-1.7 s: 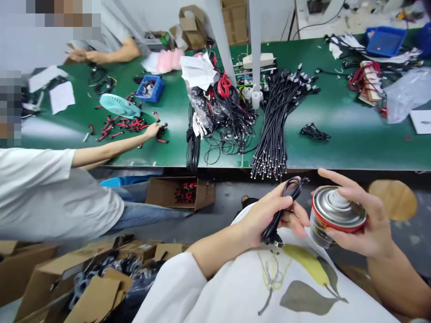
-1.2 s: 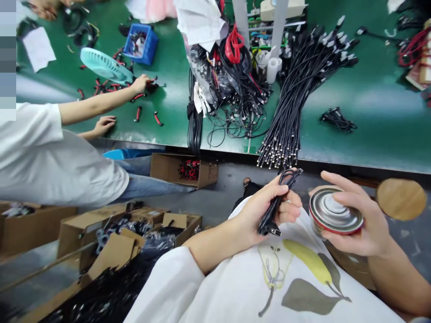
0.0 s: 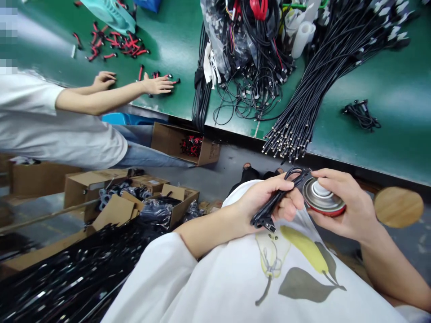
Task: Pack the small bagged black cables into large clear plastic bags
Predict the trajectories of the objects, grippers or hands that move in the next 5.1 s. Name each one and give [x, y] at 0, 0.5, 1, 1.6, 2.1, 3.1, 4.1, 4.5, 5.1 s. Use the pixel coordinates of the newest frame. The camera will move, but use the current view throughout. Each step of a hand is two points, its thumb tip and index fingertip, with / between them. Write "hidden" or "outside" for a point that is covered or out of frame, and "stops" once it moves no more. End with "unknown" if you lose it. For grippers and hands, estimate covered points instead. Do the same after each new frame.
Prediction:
red and yellow spray can: [323, 196] [318, 213] [318, 217] [322, 220] [330, 219] [370, 241] [399, 245] [410, 239] outside
small coiled black cable: [277, 199] [277, 209] [276, 215] [276, 223] [279, 222] [294, 224] [307, 224] [310, 222] [345, 143]
left hand: [293, 186]/[307, 187] [287, 204]/[298, 205] [297, 218]/[299, 211] [310, 227]/[314, 219] [322, 231]/[327, 222] [381, 256]/[376, 240] [420, 254]/[410, 241] outside/[425, 234] [398, 152]/[398, 149]
right hand: [309, 208]/[317, 179] [304, 221]/[309, 191] [304, 222]/[310, 207] [308, 218]/[312, 213] [317, 219]/[318, 214] [342, 239]/[371, 223] [370, 239]/[400, 235] [378, 234]/[413, 230] [429, 222]/outside

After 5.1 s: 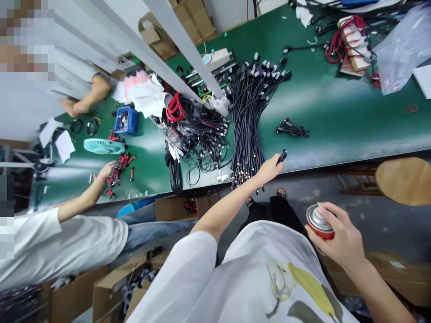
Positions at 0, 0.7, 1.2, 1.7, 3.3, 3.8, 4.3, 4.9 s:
red and yellow spray can: [321, 223] [366, 196] [361, 198] hidden [395, 233] outside [354, 266] [303, 252]
small coiled black cable: [281, 159] [286, 151] stops
small coiled black cable: [292, 129] [292, 129] [292, 129] [283, 123] [282, 107] [304, 154] [292, 238] [283, 243]
left hand: [284, 166]/[286, 163] [299, 129]/[299, 125] [291, 129]/[289, 130] [286, 119]/[291, 122] [302, 104]/[302, 108] [397, 127]/[386, 133] [328, 256]/[340, 230] [284, 259]/[294, 247]
right hand: [310, 224]/[319, 212] [356, 198]/[362, 186] [352, 198]/[355, 182] unknown

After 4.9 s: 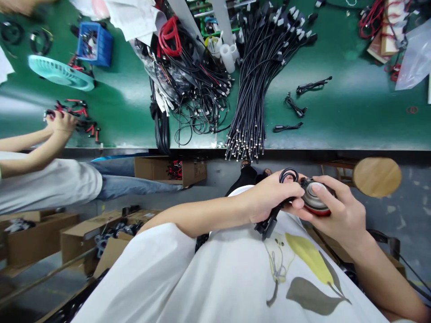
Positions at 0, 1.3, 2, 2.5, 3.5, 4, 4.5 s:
red and yellow spray can: [317, 198] [341, 198] [362, 182] [380, 172] [349, 176] [328, 181] [339, 175]
small coiled black cable: [277, 204] [292, 204] [304, 133] [294, 134] stops
small coiled black cable: [295, 106] [295, 106] [295, 106] [299, 97] [291, 184] [287, 190] [288, 177]
left hand: [310, 195]/[317, 188] [347, 195]/[350, 190] [318, 132]/[321, 120] [324, 84]/[320, 86] [348, 166]/[340, 165] [324, 179]/[320, 171] [324, 160]/[318, 158]
right hand: [300, 202]/[311, 190] [325, 201]/[337, 189] [351, 182]/[365, 170] [367, 173]/[382, 160] [328, 178]/[348, 163] [310, 182]/[320, 171] [324, 176]/[341, 164]

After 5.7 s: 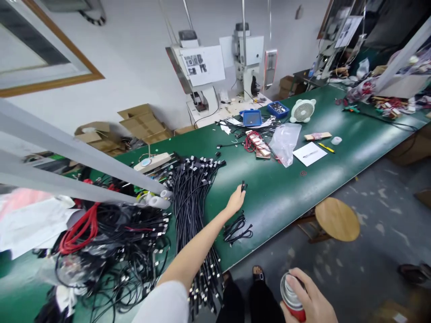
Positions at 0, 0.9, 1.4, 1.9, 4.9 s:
red and yellow spray can: [294, 297] outside outside outside hidden
small coiled black cable: [243, 188] outside outside outside hidden
left hand: [244, 193]/[246, 187] outside outside outside unknown
right hand: [293, 297]/[287, 281] outside outside outside outside

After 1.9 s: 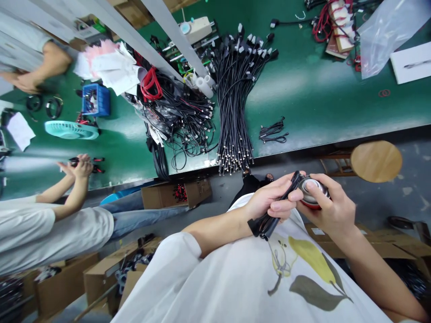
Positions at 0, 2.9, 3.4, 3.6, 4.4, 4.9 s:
small coiled black cable: [277, 206] hidden [140, 239] [136, 248] [130, 257] [113, 269]
white wiping cloth: hidden [112, 138] [128, 173] [133, 184] [157, 238] [141, 242]
right hand: [297, 195]/[304, 185] [173, 190]/[175, 192] unknown

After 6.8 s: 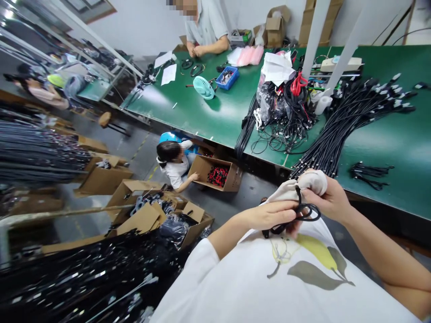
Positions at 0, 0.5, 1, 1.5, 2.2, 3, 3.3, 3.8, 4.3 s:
small coiled black cable: [373, 168] [373, 168] [373, 168] [373, 168] [373, 168] [373, 168] [373, 168] [373, 168] [386, 163]
small coiled black cable: [296, 215] [294, 191] [295, 191] [275, 197] [270, 207] [308, 208] [371, 186] [428, 141] [429, 141]
white wiping cloth: [303, 185] [308, 177] [310, 182] [323, 177] [319, 184] [319, 197] [384, 214] outside outside
left hand: [302, 214]/[303, 222] [297, 189]/[294, 197] [299, 185]/[295, 193] [292, 178]/[290, 194] [287, 184]/[285, 195] [322, 192]/[315, 205] [378, 172]/[372, 179] [419, 145]/[417, 142] outside
right hand: [300, 189]/[299, 190] [297, 176]/[304, 180] [305, 176]/[309, 176] [310, 171]/[309, 167] [307, 177]/[312, 177] [318, 188]/[322, 194] [398, 204]/[394, 207] outside outside

